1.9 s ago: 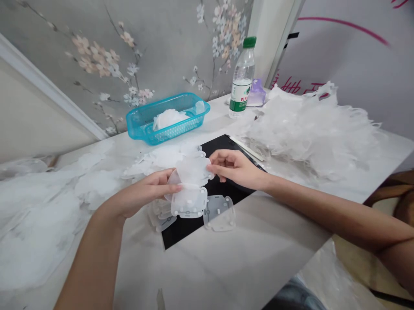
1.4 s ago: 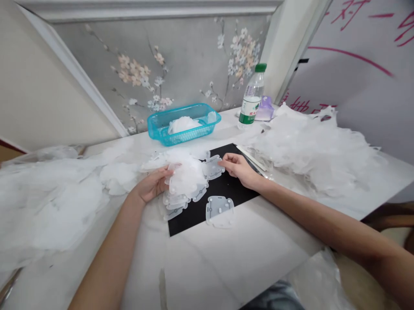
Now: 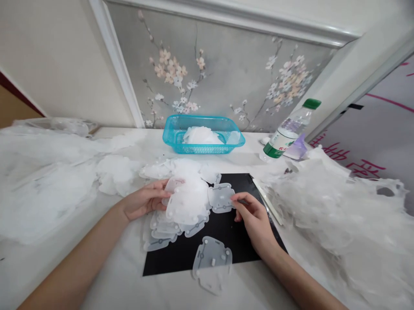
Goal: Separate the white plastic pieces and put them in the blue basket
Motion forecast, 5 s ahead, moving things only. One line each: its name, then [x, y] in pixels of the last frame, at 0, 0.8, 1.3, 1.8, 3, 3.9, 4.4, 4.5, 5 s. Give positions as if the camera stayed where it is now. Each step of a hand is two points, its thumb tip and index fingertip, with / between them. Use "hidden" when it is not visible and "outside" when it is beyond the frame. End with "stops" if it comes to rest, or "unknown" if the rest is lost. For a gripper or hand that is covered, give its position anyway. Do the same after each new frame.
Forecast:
translucent square plastic piece: [222, 198] [221, 199] [223, 199] [222, 198] [223, 206] [226, 204] [228, 196] [235, 189] [218, 196]
left hand: [174, 196]/[182, 184] [174, 195]/[182, 182] [176, 197]/[182, 182] [175, 196]/[182, 181] [170, 205]/[178, 191] [200, 203]/[198, 195] [193, 195]/[195, 189] [193, 194]/[194, 190] [193, 190]/[195, 192]
right hand: [232, 199]/[232, 201] [229, 200]/[226, 198] [233, 201]/[231, 192] [233, 201]/[227, 198] [232, 201]/[230, 202] [233, 201]/[231, 202] [238, 201]/[235, 191] [237, 204]/[238, 185] [217, 265]/[223, 206]

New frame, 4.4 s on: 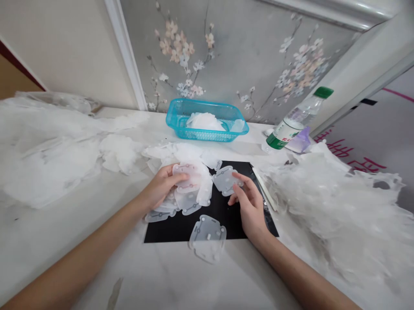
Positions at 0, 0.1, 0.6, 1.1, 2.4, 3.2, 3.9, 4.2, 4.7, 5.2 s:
translucent square plastic piece: [226, 180] [233, 174] [216, 177] hidden hidden hidden hidden hidden hidden hidden
translucent square plastic piece: hidden hidden hidden hidden hidden [225, 193] [227, 184] [227, 183] [217, 213] [206, 224]
left hand: [192, 176]/[194, 171] [192, 175]/[193, 172] [193, 171]/[194, 174] [187, 165]/[195, 171] [194, 180]/[194, 173] [194, 179]/[195, 171] [194, 179]/[196, 171] [193, 178]/[195, 171] [193, 178]/[196, 170] [195, 189]/[202, 177]
right hand: [235, 184]/[233, 176] [234, 187]/[237, 171] [210, 237]/[220, 185] [200, 234]/[209, 184] [211, 203]/[221, 174] [228, 183]/[228, 184] [228, 192]/[222, 183] [225, 192]/[227, 183] [229, 207]/[226, 214] [220, 213]/[217, 220]

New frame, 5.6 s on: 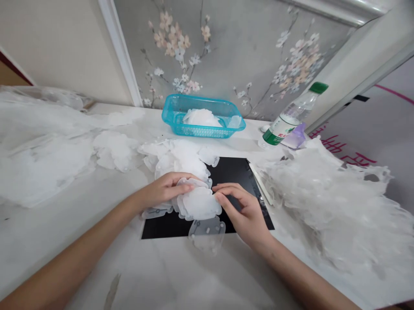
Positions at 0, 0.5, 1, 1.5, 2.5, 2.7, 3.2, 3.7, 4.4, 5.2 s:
stack of white plastic pieces: [195, 197] [196, 197] [191, 175] [192, 175] [194, 181] [195, 182] [195, 182] [195, 181] [197, 114] [197, 114]
translucent square plastic piece: [207, 234] [207, 234] [206, 238] [235, 177] hidden hidden hidden hidden hidden hidden
left hand: [197, 188]/[206, 188] [197, 197]/[202, 185] [186, 170]/[186, 169] [188, 170]/[191, 162] [192, 185]/[196, 165] [193, 183]/[196, 166] [193, 179]/[196, 166] [193, 177]/[197, 166] [190, 87]/[170, 81] [196, 178]/[184, 144]
right hand: [219, 196]/[215, 200] [216, 194]/[218, 202] [217, 222]/[218, 223] [244, 175]/[249, 177] [210, 217]/[200, 216] [209, 224]/[202, 224] [207, 224]/[202, 227] [204, 225]/[200, 227] [198, 226]/[196, 226] [199, 219]/[194, 221]

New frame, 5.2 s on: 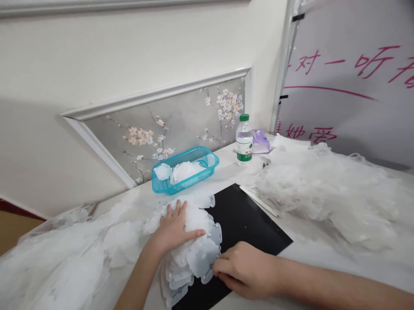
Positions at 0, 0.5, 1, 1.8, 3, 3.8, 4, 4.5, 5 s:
bunch of white plastic pieces: [191, 220] [196, 216] [195, 217] [225, 203] [218, 217] stops
small clump of white plastic pieces: hidden hidden hidden hidden [246, 194] [252, 195] [249, 195] [237, 202] [253, 190]
left hand: [205, 230]/[184, 201] [207, 218]/[197, 197] [197, 207]/[197, 201] [221, 199]/[223, 196] [205, 203]/[221, 197] [206, 204]/[220, 196] [207, 204]/[223, 196] [208, 206]/[221, 202] [206, 204]/[221, 194]
right hand: [224, 275]/[222, 280] [226, 268]/[224, 271] [229, 235]/[225, 239] [227, 211]/[229, 195] [246, 190]/[244, 179] [247, 182]/[243, 182] [245, 186]/[240, 179] [244, 219]/[221, 197] [259, 192]/[252, 180]

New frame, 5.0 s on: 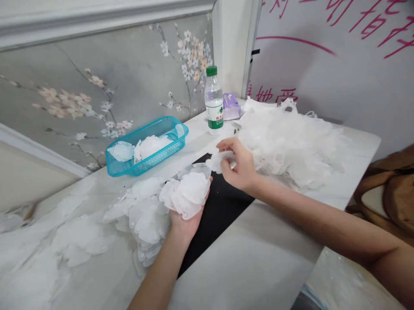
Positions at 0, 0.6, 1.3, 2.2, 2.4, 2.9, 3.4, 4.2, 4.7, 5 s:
bunch of white plastic pieces: [186, 193] [185, 193] [184, 193] [184, 196] [182, 198] [181, 198] [179, 200] [178, 200] [183, 197] [185, 197]
translucent square plastic piece: hidden hidden [196, 177] [216, 147] [212, 155] [214, 150] hidden hidden hidden hidden
translucent square plastic piece: hidden hidden hidden [217, 167] [215, 174] [213, 183] [213, 183] [198, 170] [197, 170] [201, 165]
left hand: [174, 183]/[189, 170] [175, 185]/[185, 171] [174, 183]/[184, 170] [174, 186]/[188, 180] [177, 185]/[190, 179] [178, 185]/[191, 178] [175, 184]/[191, 181] [174, 184]/[189, 182] [173, 186]/[188, 174] [173, 185]/[192, 173]
right hand: [226, 161]/[218, 149] [201, 184]/[193, 172] [205, 169]/[205, 171] [226, 140]/[228, 144] [219, 150]/[222, 153] [214, 152]/[214, 153] [208, 181]/[213, 171] [206, 176]/[204, 174] [203, 170]/[206, 173] [210, 158]/[212, 162]

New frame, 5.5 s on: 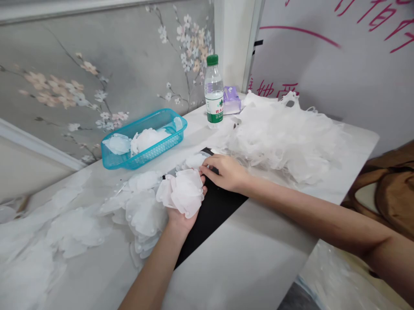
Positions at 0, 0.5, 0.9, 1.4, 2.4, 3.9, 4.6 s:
translucent square plastic piece: hidden [192, 177] [206, 143] [197, 162] hidden hidden hidden
right hand: [201, 168]/[204, 174] [199, 173]/[197, 171] [213, 145]/[214, 144] [203, 161]/[203, 165] [209, 151]/[211, 151] [198, 180]/[197, 181] [210, 152]/[212, 148]

